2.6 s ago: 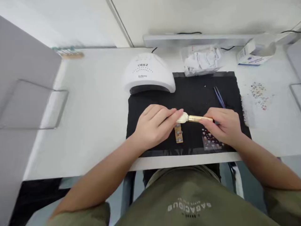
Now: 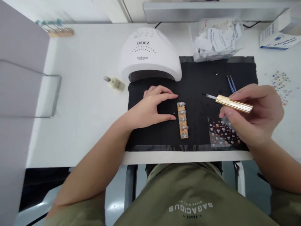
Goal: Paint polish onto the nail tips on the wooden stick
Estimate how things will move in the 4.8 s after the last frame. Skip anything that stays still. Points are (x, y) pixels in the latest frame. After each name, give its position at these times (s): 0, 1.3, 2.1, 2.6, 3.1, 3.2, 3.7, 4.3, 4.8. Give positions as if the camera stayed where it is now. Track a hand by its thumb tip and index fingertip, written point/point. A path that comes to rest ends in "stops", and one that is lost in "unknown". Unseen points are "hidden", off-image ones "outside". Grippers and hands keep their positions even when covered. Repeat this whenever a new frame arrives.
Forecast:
gold polish brush cap: (231, 104) (238, 109) (221, 111) (217, 110) (216, 110) (216, 110) (216, 107) (217, 112) (215, 112)
wooden stick with nail tips: (183, 120) (184, 113) (180, 114) stops
left hand: (174, 118)/(179, 99) (179, 117)/(175, 108) (181, 111)/(187, 103) (182, 111)/(186, 103) (182, 111)/(186, 104) (182, 111)/(186, 104) (182, 113)/(187, 104) (180, 119)/(188, 105) (182, 120)/(187, 107)
right hand: (222, 108)/(230, 100) (223, 115)/(231, 105) (213, 114)/(212, 107) (208, 113)/(209, 108) (205, 114)/(207, 110) (205, 113)/(207, 110) (205, 109)/(209, 107) (206, 114)/(208, 110) (204, 115)/(206, 111)

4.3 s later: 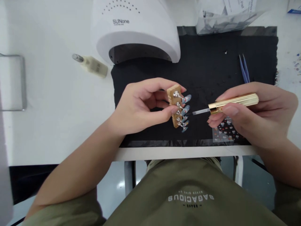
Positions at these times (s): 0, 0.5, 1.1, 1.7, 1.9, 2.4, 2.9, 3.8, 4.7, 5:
gold polish brush cap: (230, 104) (227, 104) (239, 103) (226, 102) (232, 95) (223, 104) (233, 93) (229, 92) (226, 93) (230, 101)
left hand: (178, 113)/(189, 94) (181, 114)/(187, 97) (180, 115)/(185, 96) (178, 115)/(185, 97) (177, 115)/(183, 95) (181, 110)/(181, 93) (178, 105)/(177, 87) (179, 111)/(181, 92) (180, 109)/(181, 89) (184, 107)/(181, 90)
right hand: (214, 107)/(218, 102) (211, 108)/(214, 103) (222, 103)/(220, 97) (209, 104)/(211, 101) (220, 95)/(219, 91) (205, 109)/(210, 101) (221, 92)/(221, 87) (218, 92)/(218, 89) (216, 92)/(215, 89) (213, 104)/(214, 93)

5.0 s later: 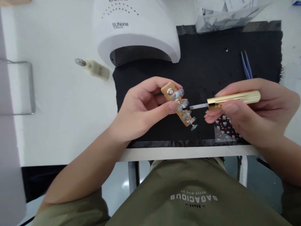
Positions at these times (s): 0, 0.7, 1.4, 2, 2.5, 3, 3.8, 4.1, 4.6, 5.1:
gold polish brush cap: (230, 101) (230, 102) (228, 94) (231, 91) (238, 91) (237, 108) (238, 105) (231, 102) (227, 105) (226, 107)
left hand: (184, 108)/(181, 91) (180, 102)/(176, 88) (184, 103)/(178, 91) (183, 105)/(179, 92) (182, 106)/(179, 91) (185, 115)/(183, 97) (186, 115)/(186, 98) (183, 117)/(190, 96) (183, 115)/(189, 99) (181, 111)/(186, 93)
right hand: (213, 104)/(214, 93) (210, 108)/(214, 93) (211, 97)/(213, 88) (219, 93)/(220, 84) (224, 92)/(225, 84) (223, 113)/(220, 99) (223, 105)/(219, 97) (218, 99)/(215, 99) (213, 104)/(212, 106) (211, 107)/(212, 108)

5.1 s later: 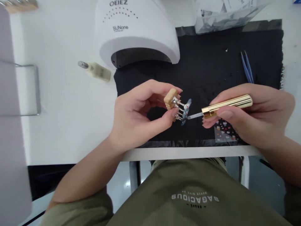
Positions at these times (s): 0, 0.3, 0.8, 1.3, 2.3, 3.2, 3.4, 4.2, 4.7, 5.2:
cream nail polish bottle: (97, 71) (97, 71) (97, 71) (97, 71) (97, 71) (97, 71) (97, 71) (97, 71) (97, 71) (86, 71)
gold polish brush cap: (224, 107) (225, 94) (225, 96) (222, 100) (225, 93) (236, 79) (251, 74) (249, 73) (251, 72) (255, 70)
wooden stick with nail tips: (172, 104) (170, 105) (171, 105) (171, 104) (170, 103) (170, 103) (174, 100) (183, 104) stops
left hand: (180, 111)/(184, 94) (179, 114)/(185, 96) (181, 113)/(186, 96) (181, 112)/(184, 96) (179, 113)/(180, 95) (176, 104)/(173, 88) (176, 100)/(170, 86) (167, 103)/(167, 95) (157, 115)/(157, 96) (107, 81)/(92, 83)
right hand: (209, 108)/(210, 109) (212, 91)/(213, 94) (210, 95)/(212, 96) (209, 98)/(210, 99) (214, 92)/(215, 92) (232, 75)/(226, 79) (251, 64)/(237, 71) (249, 64)/(237, 70) (255, 61)/(242, 68) (256, 60)/(247, 66)

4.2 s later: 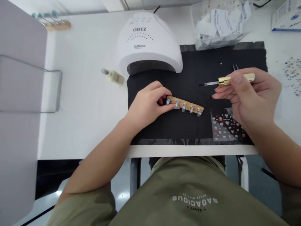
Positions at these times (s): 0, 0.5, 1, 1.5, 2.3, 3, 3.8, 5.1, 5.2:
cream nail polish bottle: (114, 77) (114, 77) (112, 76) (113, 74) (171, 92) (177, 98) (184, 98) (184, 101) (180, 96)
gold polish brush cap: (234, 80) (236, 79) (239, 78) (242, 80) (239, 90) (226, 100) (213, 106) (217, 106) (221, 101)
left hand: (171, 105)/(171, 98) (162, 113)/(163, 97) (122, 85)/(110, 86) (121, 85)/(113, 83) (168, 98)/(170, 91) (169, 101)/(179, 95) (174, 102)/(190, 94) (174, 105)/(186, 98) (172, 100)/(183, 93)
right hand: (232, 73)/(226, 78) (236, 72)/(230, 76) (237, 71)/(234, 75) (240, 73)/(236, 75) (227, 95)/(232, 81) (211, 107)/(215, 90) (201, 110)/(196, 104) (204, 104)/(203, 108) (209, 100)/(207, 104)

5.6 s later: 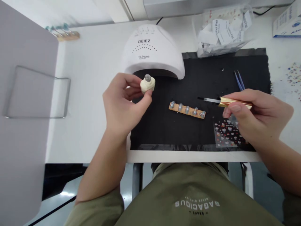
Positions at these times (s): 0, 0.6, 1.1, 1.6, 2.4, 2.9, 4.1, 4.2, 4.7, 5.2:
cream nail polish bottle: (148, 85) (154, 88) stops
gold polish brush cap: (232, 104) (232, 104) (232, 103) (232, 102) (234, 102) (240, 101) stops
wooden stick with nail tips: (187, 110) (187, 110) (187, 110) (187, 110) (188, 111) (187, 106) (159, 105) (161, 106) (172, 121) (177, 114)
left hand: (152, 89)/(143, 85) (155, 91)/(142, 77) (153, 102)/(141, 106) (169, 116)/(150, 114) (174, 114)/(172, 108) (187, 108)/(172, 99) (158, 79)/(151, 74) (159, 81)/(153, 79) (184, 101)/(177, 110) (188, 114)/(182, 105)
right hand: (221, 103)/(218, 100) (220, 103)/(217, 102) (221, 102)/(218, 101) (224, 99)/(219, 98) (224, 100)/(221, 97) (233, 98)/(228, 96) (232, 99)/(229, 94) (233, 99)/(230, 94) (230, 98)/(229, 93) (231, 98)/(228, 94)

